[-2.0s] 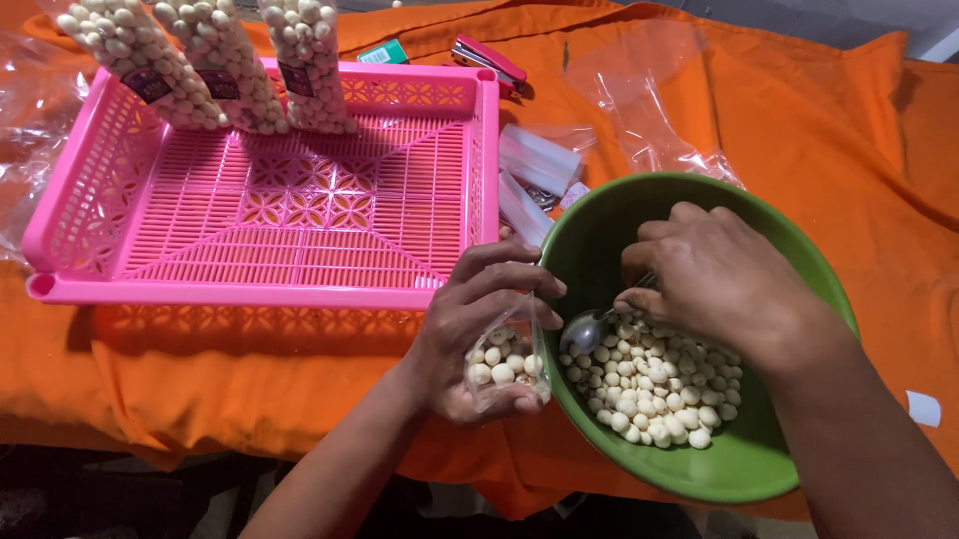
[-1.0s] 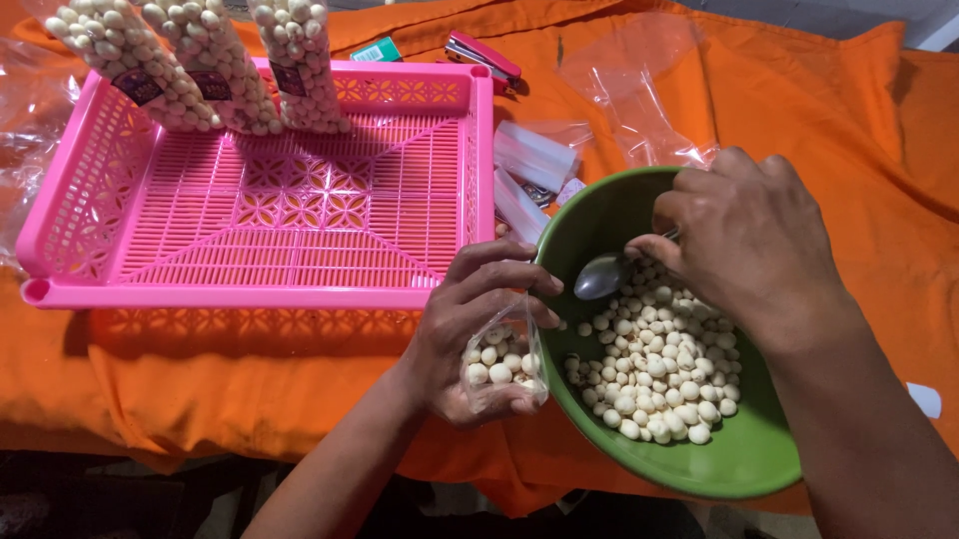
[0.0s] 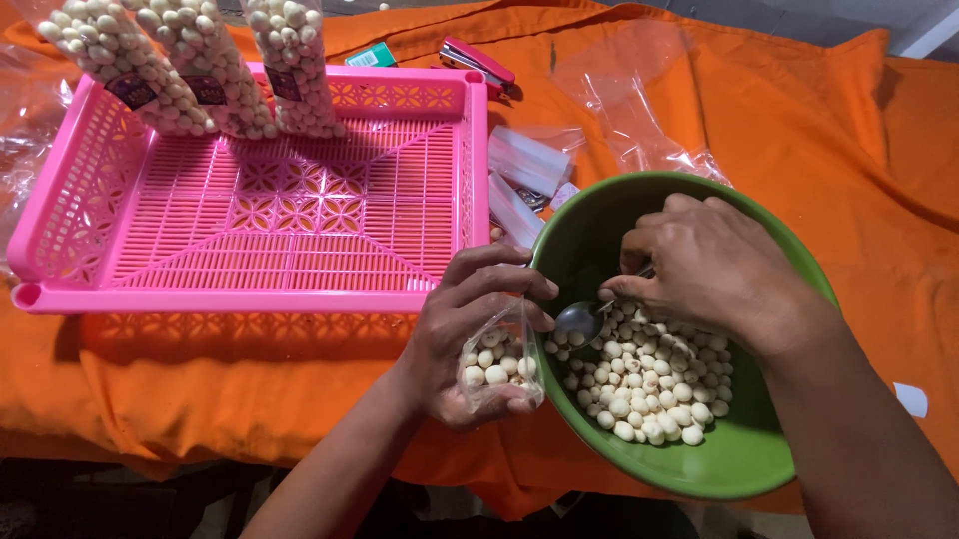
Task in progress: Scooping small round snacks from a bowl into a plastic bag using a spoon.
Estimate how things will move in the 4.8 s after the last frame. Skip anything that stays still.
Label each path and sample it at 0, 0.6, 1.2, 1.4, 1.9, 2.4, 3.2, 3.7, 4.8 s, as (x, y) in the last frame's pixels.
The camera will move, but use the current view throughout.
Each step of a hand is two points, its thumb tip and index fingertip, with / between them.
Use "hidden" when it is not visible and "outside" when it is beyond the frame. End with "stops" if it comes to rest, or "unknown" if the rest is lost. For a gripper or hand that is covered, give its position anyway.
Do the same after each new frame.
metal spoon: (596, 313) (620, 275) (568, 289) (541, 291) (604, 269) (593, 337) (621, 274) (569, 289) (592, 299)
left hand: (530, 406)/(546, 330) (525, 410)/(547, 333) (524, 416)/(546, 304) (521, 416)/(546, 314) (520, 416)/(547, 327) (521, 412)/(544, 327) (519, 412)/(544, 328) (516, 412)/(541, 304) (524, 406)/(545, 328)
right hand: (607, 292)/(632, 256) (627, 221)/(682, 234) (595, 234)/(697, 281) (557, 262)/(667, 263) (633, 268)/(651, 235) (599, 318)/(615, 279) (628, 205)/(694, 235) (617, 212)/(699, 280) (637, 286)/(626, 251)

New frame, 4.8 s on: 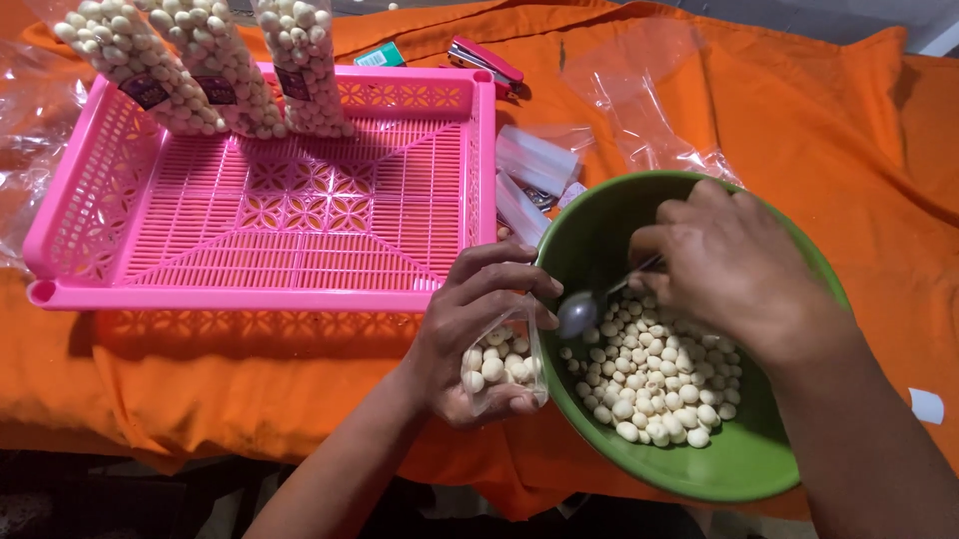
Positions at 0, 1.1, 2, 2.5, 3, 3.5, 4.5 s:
metal spoon: (599, 299) (604, 298) (609, 265) (600, 249) (604, 288) (606, 326) (636, 269)
right hand: (645, 287)/(634, 251) (623, 286)/(642, 269) (672, 169)/(755, 267) (650, 188)/(756, 243) (632, 269)/(642, 243) (633, 307)/(638, 289) (687, 159)/(776, 254)

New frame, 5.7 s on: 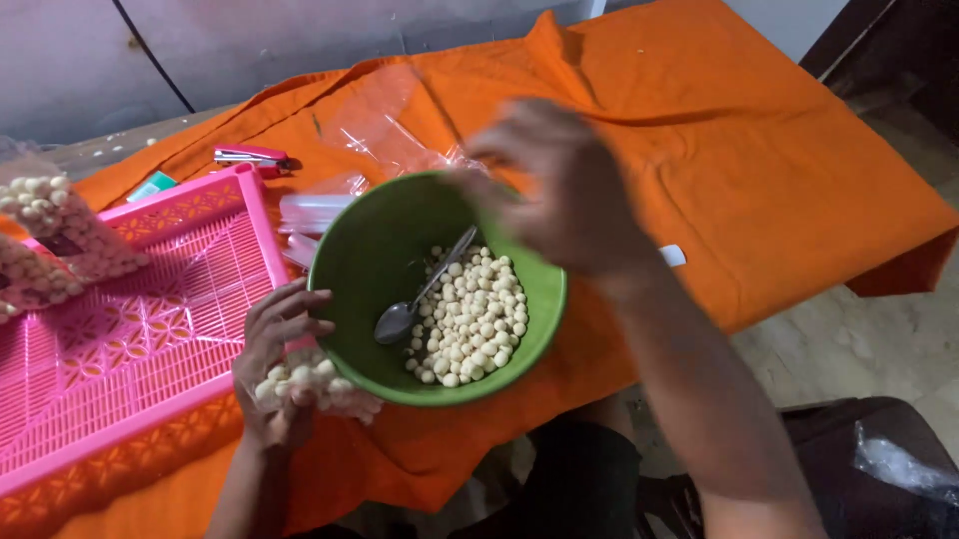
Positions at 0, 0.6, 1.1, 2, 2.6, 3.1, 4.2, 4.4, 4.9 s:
clear plastic bag of snacks: (315, 385) (315, 391) (302, 402) (316, 432) (306, 445) (299, 442) stops
small label sticker: hidden (668, 254) (655, 290) (569, 401) (372, 435) (362, 442) (343, 434) (333, 444) (341, 439)
left hand: (300, 393)/(326, 331) (280, 367)/(326, 349) (278, 359)/(302, 353) (262, 384)/(304, 388) (229, 393)/(282, 404) (220, 385)/(271, 402) (202, 376)/(259, 400) stops
right hand: (444, 177)/(469, 162) (661, 258)/(676, 259) (656, 289)/(664, 298) (577, 428)/(583, 396) (396, 480)/(382, 428) (390, 479)/(385, 435) (334, 443)/(341, 414) (334, 458)/(341, 423) (340, 443)/(341, 417)

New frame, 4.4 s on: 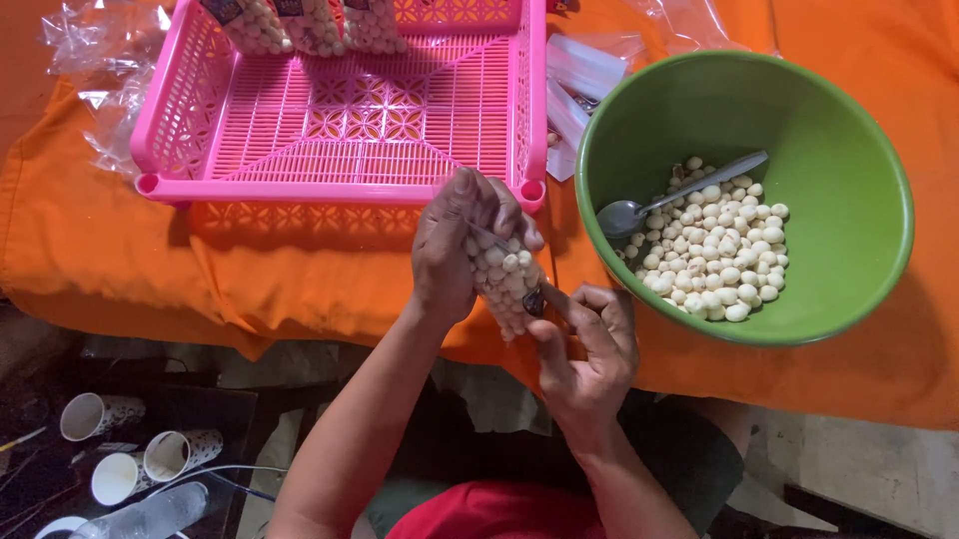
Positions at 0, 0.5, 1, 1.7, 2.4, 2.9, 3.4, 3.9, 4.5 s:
clear plastic bag of snacks: (503, 279) (503, 281) (499, 273) (497, 268) (516, 264) (506, 261) (523, 281) (507, 228) outside
small label sticker: (533, 302) (533, 302) (529, 288) hidden hidden hidden hidden hidden (449, 29)
left hand: (461, 173)/(489, 224) (461, 176)/(489, 227) (453, 171)/(477, 219) (462, 169)/(478, 215) (556, 309)/(570, 193) (549, 325)/(538, 235) (553, 328)/(548, 246) (429, 284)/(434, 185) (432, 241)/(421, 191)
right hand: (533, 315)/(546, 288) (527, 305)/(547, 282) (515, 302)/(542, 264) (486, 366)/(511, 294) (550, 286)/(483, 228) (540, 272)/(542, 257) (520, 285)/(516, 271) (536, 178)/(536, 171) outside

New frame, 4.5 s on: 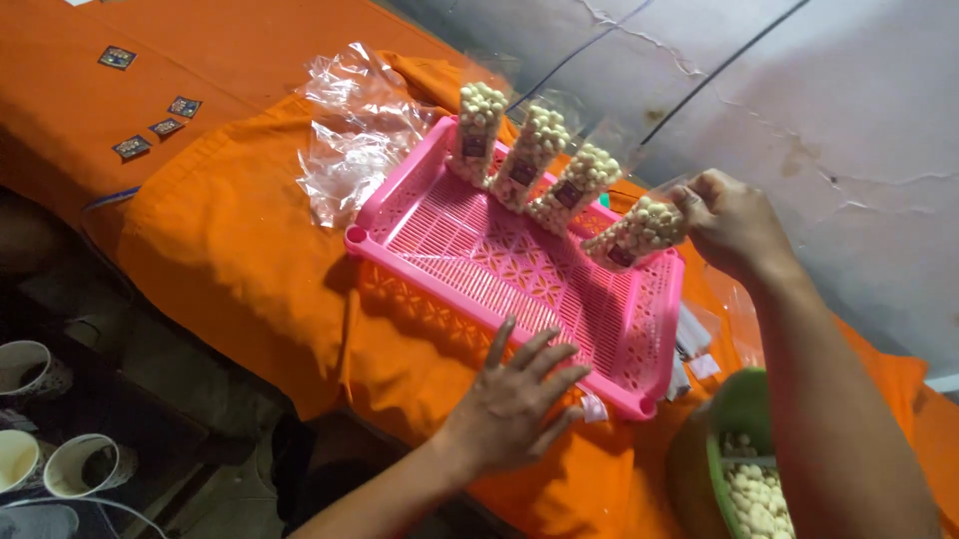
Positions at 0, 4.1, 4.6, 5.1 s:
clear plastic bag of snacks: (637, 234) (614, 218) stops
small label sticker: (622, 256) (605, 231) stops
green bowl of snacks: (764, 464) (764, 464) (780, 501) hidden
right hand: (678, 192)/(686, 209) outside outside outside

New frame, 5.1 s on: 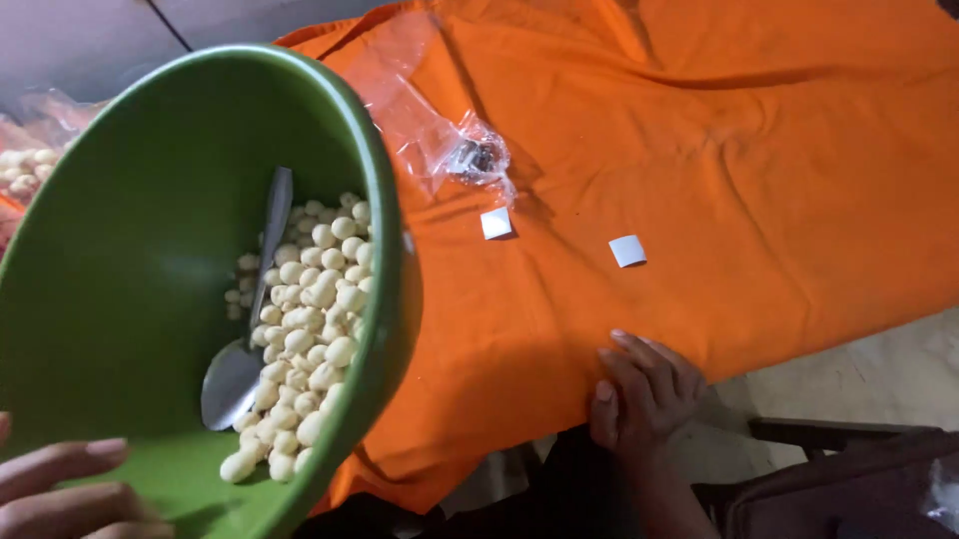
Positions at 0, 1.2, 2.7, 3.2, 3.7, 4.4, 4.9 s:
empty clear plastic bag: hidden hidden outside outside (187, 535) outside outside

